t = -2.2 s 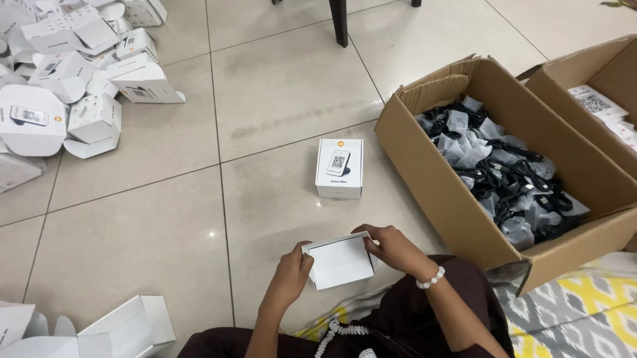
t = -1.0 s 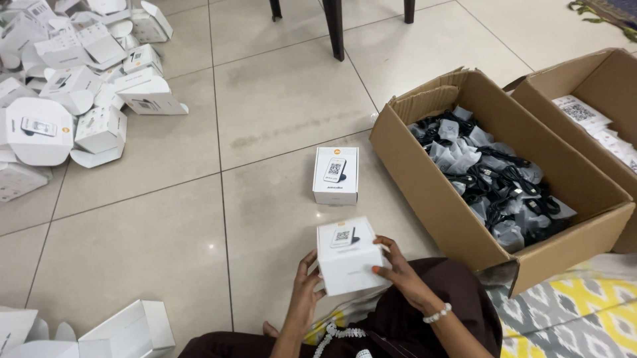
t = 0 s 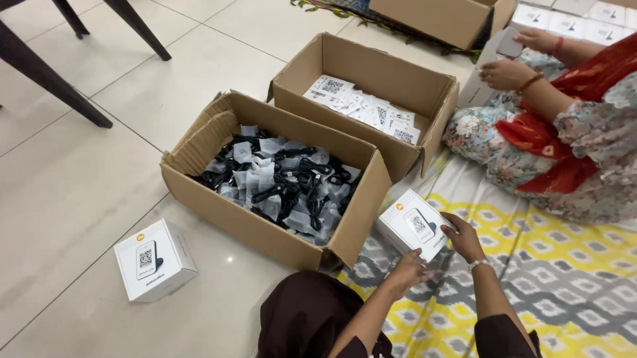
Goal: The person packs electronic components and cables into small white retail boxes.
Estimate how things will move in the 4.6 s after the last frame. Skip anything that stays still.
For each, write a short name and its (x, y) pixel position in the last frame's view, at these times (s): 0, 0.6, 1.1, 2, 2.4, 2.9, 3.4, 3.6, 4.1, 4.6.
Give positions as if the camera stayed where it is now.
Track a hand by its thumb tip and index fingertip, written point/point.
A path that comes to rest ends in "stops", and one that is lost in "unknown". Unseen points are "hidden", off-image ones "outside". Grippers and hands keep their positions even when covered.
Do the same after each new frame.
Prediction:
white retail box with QR device picture: (413, 227) (406, 258) (406, 258) (406, 258) (406, 258) (406, 258) (406, 258) (406, 258) (406, 258) hidden
white retail box with QR device picture: (154, 261) (154, 261) (181, 312) (196, 332) (185, 345) (169, 352) outside (181, 354) (181, 354) (184, 348)
white cardboard insert: hidden hidden hidden hidden hidden (198, 335) outside (187, 349) outside outside
left hand: (424, 267)/(419, 249) (203, 271)/(196, 258) (175, 343)/(179, 346) outside outside outside outside outside/(176, 328) outside outside/(171, 357)
right hand: (441, 226)/(442, 214) (226, 266)/(217, 260) (202, 311)/(213, 289) (217, 337)/(243, 307) (197, 332)/(211, 295) (64, 345)/(30, 333) (111, 304)/(88, 299) (181, 304)/(174, 295) (216, 317)/(217, 306) (227, 337)/(201, 329)

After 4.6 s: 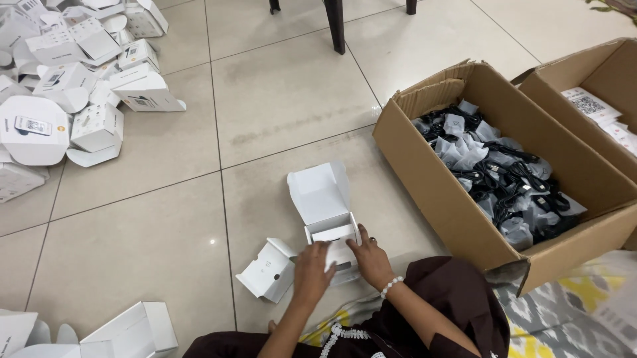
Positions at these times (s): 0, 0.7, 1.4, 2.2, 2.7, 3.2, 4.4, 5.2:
coiled black cable: hidden hidden hidden (330, 262) (331, 244) (328, 253) stops
adapter in translucent bag: hidden hidden hidden hidden hidden hidden (519, 194) (351, 253)
left hand: (333, 265)/(327, 243) (349, 260)/(349, 253) (461, 220)/(475, 201) (329, 268)/(323, 257) (323, 248)/(325, 251) (451, 228)/(456, 215) (476, 219)/(475, 207) (360, 265)/(353, 253)
right hand: (364, 258)/(349, 239) (363, 261)/(357, 241) (463, 201)/(459, 196) (349, 258)/(346, 255) (345, 248)/(343, 248) (481, 215)/(480, 208) (530, 213)/(531, 204) (353, 249)/(345, 232)

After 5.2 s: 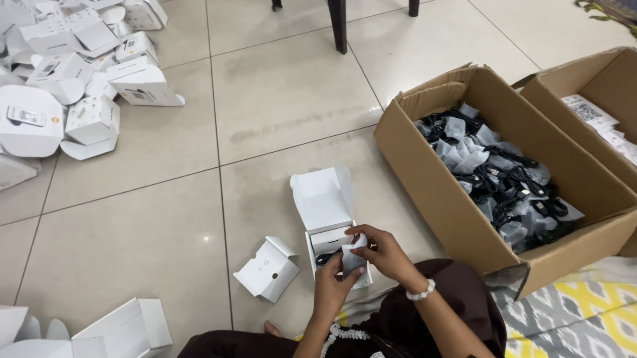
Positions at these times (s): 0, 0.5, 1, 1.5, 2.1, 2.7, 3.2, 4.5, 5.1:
white cardboard insert: (267, 270) (267, 270) (267, 270) (267, 270) (267, 270) (267, 270) (267, 270) (344, 268) (341, 258)
adapter in translucent bag: (353, 257) (347, 261) (332, 253) (356, 254) (336, 253) (335, 250) (340, 244) hidden hidden
left hand: (362, 269)/(355, 256) (345, 277)/(345, 260) (332, 258)/(325, 248) (326, 271)/(318, 249) (317, 264)/(319, 265) (319, 264)/(318, 261) (317, 271)/(297, 240) (322, 285)/(314, 241) (316, 272)/(316, 235)
right hand: (356, 253)/(348, 236) (342, 247)/(330, 224) (334, 272)/(333, 239) (360, 269)/(353, 244) (344, 265)/(335, 243) (341, 266)/(333, 243) (344, 260)/(339, 240) (372, 281)/(360, 233) (367, 263)/(348, 219)

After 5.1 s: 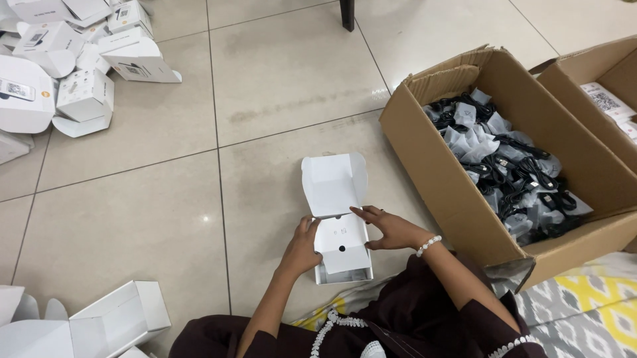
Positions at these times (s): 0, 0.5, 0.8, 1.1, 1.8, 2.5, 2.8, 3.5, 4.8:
left hand: (316, 257)/(317, 220) (312, 259)/(315, 220) (311, 258)/(316, 220) (309, 258)/(315, 219) (332, 268)/(319, 224) (348, 272)/(338, 226) (346, 271)/(337, 228) (335, 269)/(332, 227) (328, 272)/(336, 229)
right hand: (369, 249)/(351, 205) (365, 252)/(350, 208) (363, 253)/(352, 210) (363, 255)/(354, 211) (368, 259)/(358, 221) (367, 259)/(363, 219) (364, 259)/(360, 221) (361, 260)/(356, 218) (358, 268)/(356, 223)

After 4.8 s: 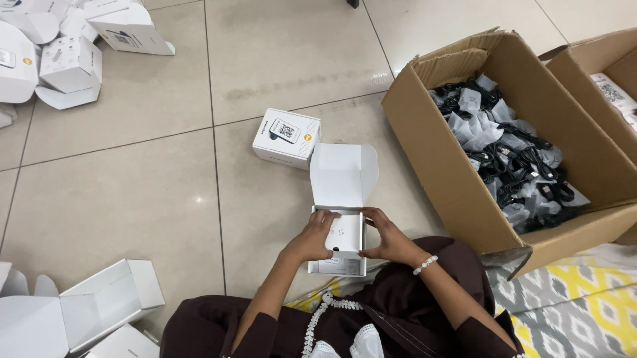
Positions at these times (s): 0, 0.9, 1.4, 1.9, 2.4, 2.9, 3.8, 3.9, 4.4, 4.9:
white retail box with QR device picture: (337, 237) (338, 237) (339, 235) (342, 237) (341, 237) (346, 235) (350, 237) (350, 236) (347, 234) (350, 244)
left hand: (328, 257)/(337, 215) (328, 254)/(340, 215) (330, 256)/(342, 217) (329, 258)/(341, 228) (331, 250)/(321, 202) (328, 186)/(299, 185) (337, 242)/(314, 215) (339, 240)/(317, 216) (337, 238)/(317, 213) (340, 284)/(322, 229)
right hand: (359, 255)/(359, 209) (364, 256)/(357, 206) (366, 253)/(360, 205) (368, 255)/(356, 216) (355, 252)/(362, 197) (381, 167)/(370, 169) (369, 242)/(367, 226) (366, 242)/(372, 211) (364, 245)/(365, 225) (382, 271)/(372, 218)

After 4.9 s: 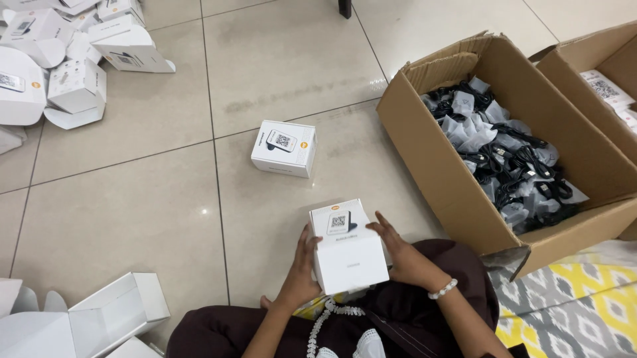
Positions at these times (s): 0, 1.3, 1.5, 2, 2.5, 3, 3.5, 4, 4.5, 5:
white retail box with QR device picture: (347, 247) (345, 234) (343, 234) (344, 237) (343, 233) (344, 236) (348, 238) (466, 236) (603, 303) (595, 263)
left hand: (339, 286)/(320, 232) (323, 226)/(311, 215) (323, 229)/(314, 217) (329, 238)/(313, 214) (327, 245)/(306, 222) (332, 252)/(304, 223) (335, 250)/(319, 227) (451, 252)/(398, 205) (583, 309)/(537, 255) (553, 282)/(550, 260)
right hand: (380, 273)/(369, 220) (367, 209)/(363, 203) (365, 209)/(362, 205) (370, 230)/(361, 207) (367, 216)/(361, 201) (369, 245)/(365, 212) (377, 226)/(372, 221) (543, 271)/(528, 247) outside (616, 286)/outside

